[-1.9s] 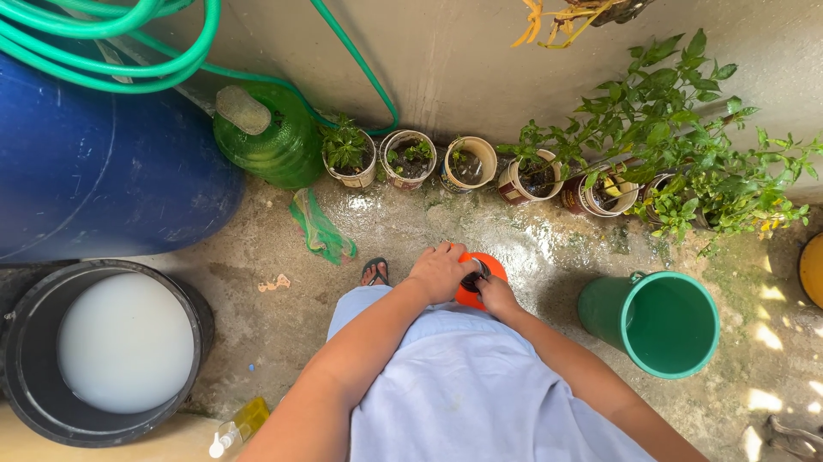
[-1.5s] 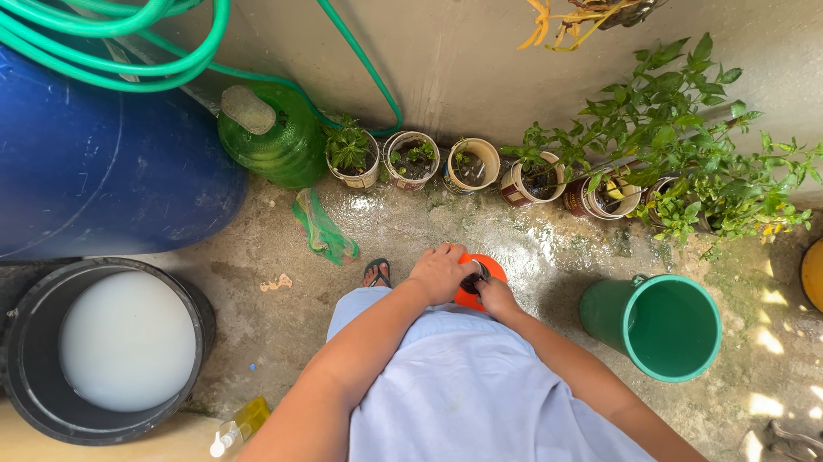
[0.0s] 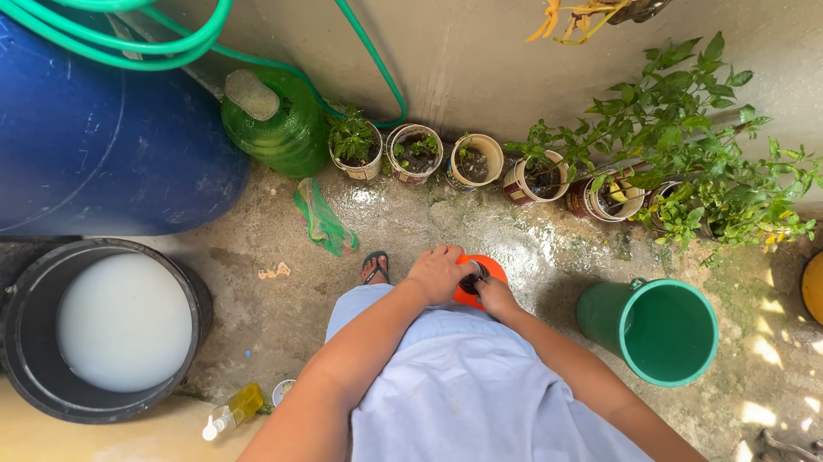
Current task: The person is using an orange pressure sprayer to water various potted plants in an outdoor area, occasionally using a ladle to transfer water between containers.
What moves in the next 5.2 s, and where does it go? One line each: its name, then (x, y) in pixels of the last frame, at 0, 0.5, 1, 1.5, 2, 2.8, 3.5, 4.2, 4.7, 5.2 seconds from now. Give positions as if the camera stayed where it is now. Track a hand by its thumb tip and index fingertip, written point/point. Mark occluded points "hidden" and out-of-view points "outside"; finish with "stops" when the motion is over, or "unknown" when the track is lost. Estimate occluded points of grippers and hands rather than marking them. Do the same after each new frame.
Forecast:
orange pressure sprayer: (477, 281) (477, 283) (480, 284) (487, 285) (508, 281) (532, 285) (476, 294) (419, 299) (414, 280) (414, 281)
left hand: (454, 286)/(475, 271) (451, 295)/(471, 274) (457, 291)/(478, 275) (463, 291)/(487, 275) (490, 286)/(513, 271) (514, 305)/(535, 276) (455, 297)/(472, 287) (454, 293)/(433, 266) (437, 321)/(418, 296) (433, 303)/(413, 291)
right hand: (477, 281)/(477, 291) (475, 284)/(479, 294) (480, 286)/(483, 297) (486, 285)/(487, 297) (505, 279)/(503, 287) (526, 283)/(524, 293) (474, 293)/(476, 304) (426, 298)/(426, 306) (405, 312)/(407, 305) (411, 293)/(435, 268)

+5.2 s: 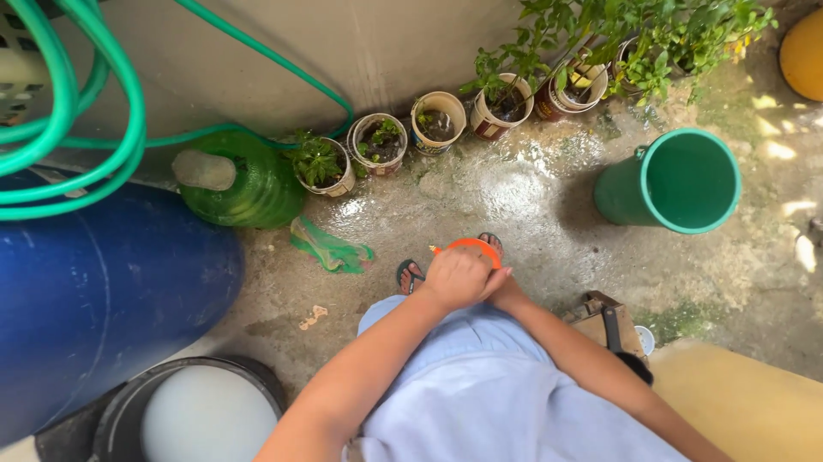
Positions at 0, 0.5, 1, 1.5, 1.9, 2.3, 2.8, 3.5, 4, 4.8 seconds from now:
orange pressure sprayer: (471, 263) (479, 260) (474, 252) (485, 260) (488, 256) (490, 255) (482, 262) (473, 255) (486, 253) (481, 258)
left hand: (508, 275)/(480, 272) (511, 278)/(485, 246) (508, 289)/(489, 261) (514, 272)/(493, 269) (523, 279)/(495, 238) (532, 270)/(505, 235) (488, 276)/(485, 268) (523, 304)/(492, 257) (536, 286)/(509, 244) (468, 299)/(490, 270)
right hand: (469, 274)/(478, 240) (465, 285)/(459, 275) (466, 294)/(465, 287) (477, 273)/(480, 256) (472, 286)/(465, 271) (487, 287)/(483, 276) (487, 286)/(487, 286) (469, 294)/(461, 273) (476, 284)/(471, 256) (479, 290)/(481, 284)

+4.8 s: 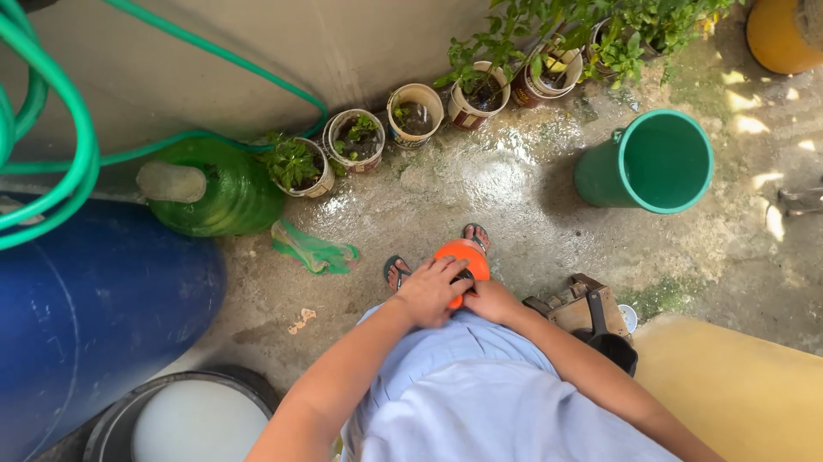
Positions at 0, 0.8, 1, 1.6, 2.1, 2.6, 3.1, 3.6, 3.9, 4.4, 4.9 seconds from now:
left hand: (449, 314)/(470, 283) (506, 342)/(480, 286) (503, 318)/(478, 272) (500, 297)/(484, 264) (462, 299)/(475, 278) (461, 343)/(478, 283) (504, 313)/(484, 268) (497, 324)/(485, 283) (455, 301)/(466, 277) (446, 305)/(450, 290) (489, 318)/(476, 275)
right hand: (461, 300)/(463, 293) (466, 304)/(463, 293) (462, 301)/(458, 288) (468, 299)/(464, 292) (463, 300)/(466, 295) (460, 295)/(462, 299) (454, 304)/(444, 279) (454, 292)/(452, 272) (462, 293)/(458, 287) (458, 284)/(471, 297) (449, 302)/(438, 285)

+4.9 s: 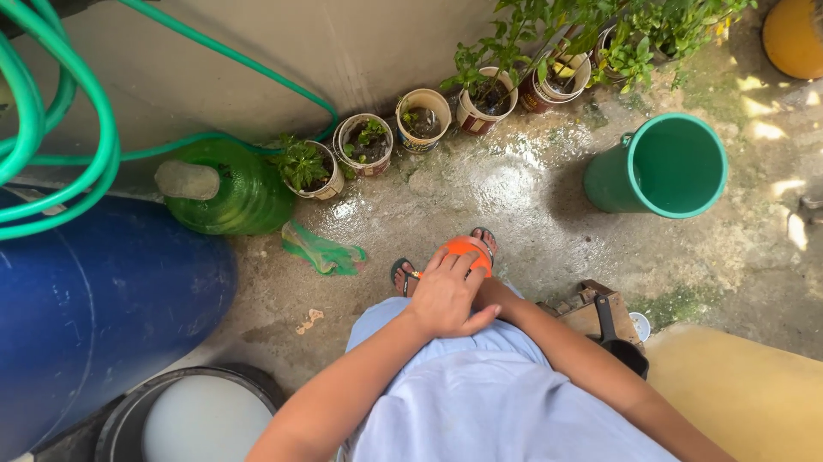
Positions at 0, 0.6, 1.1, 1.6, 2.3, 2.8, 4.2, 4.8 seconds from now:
left hand: (495, 311)/(482, 270) (494, 287)/(473, 270) (444, 302)/(460, 277) (443, 334)/(453, 283) (522, 286)/(479, 269) (488, 313)/(495, 276) (506, 279)/(468, 245) (500, 303)/(493, 261)
right hand: (457, 300)/(446, 283) (460, 302)/(461, 299) (456, 292)/(459, 289) (456, 287)/(472, 295) (466, 288)/(459, 275) (471, 292)/(469, 287) (461, 293)/(453, 279) (467, 293)/(464, 281)

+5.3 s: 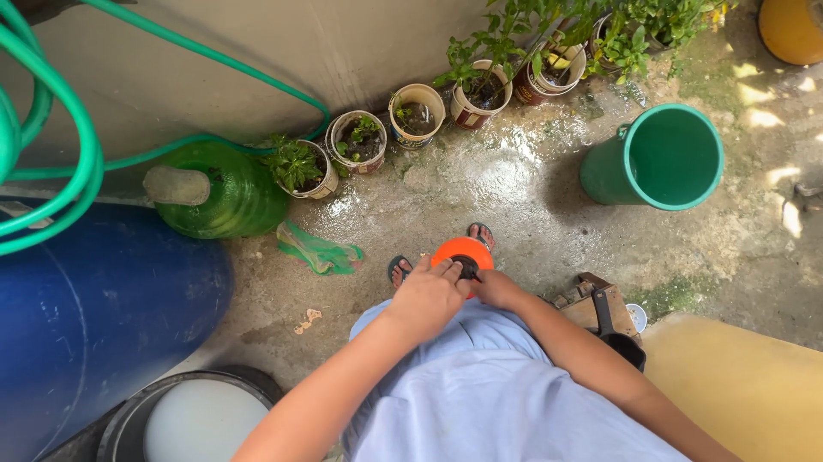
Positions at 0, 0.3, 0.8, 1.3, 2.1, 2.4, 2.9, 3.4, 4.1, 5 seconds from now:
orange pressure sprayer: (462, 263) (461, 264) (468, 254) (466, 249) (454, 257) (457, 259) (457, 249) (461, 244) (469, 245) (448, 257)
left hand: (450, 299)/(455, 283) (462, 332)/(475, 277) (486, 243)/(467, 225) (506, 249)/(478, 223) (443, 283)/(447, 271) (441, 303)/(441, 279) (495, 284)/(475, 242) (504, 282)/(474, 247) (467, 271)/(484, 251) (511, 309)/(486, 259)
right hand: (466, 286)/(475, 291) (460, 291)/(464, 294) (466, 293)/(458, 284) (469, 295)/(457, 276) (470, 290)/(471, 277) (469, 291)/(471, 279) (459, 294)/(454, 283) (459, 290)/(456, 283) (480, 276)/(474, 269) (472, 262)/(450, 256)

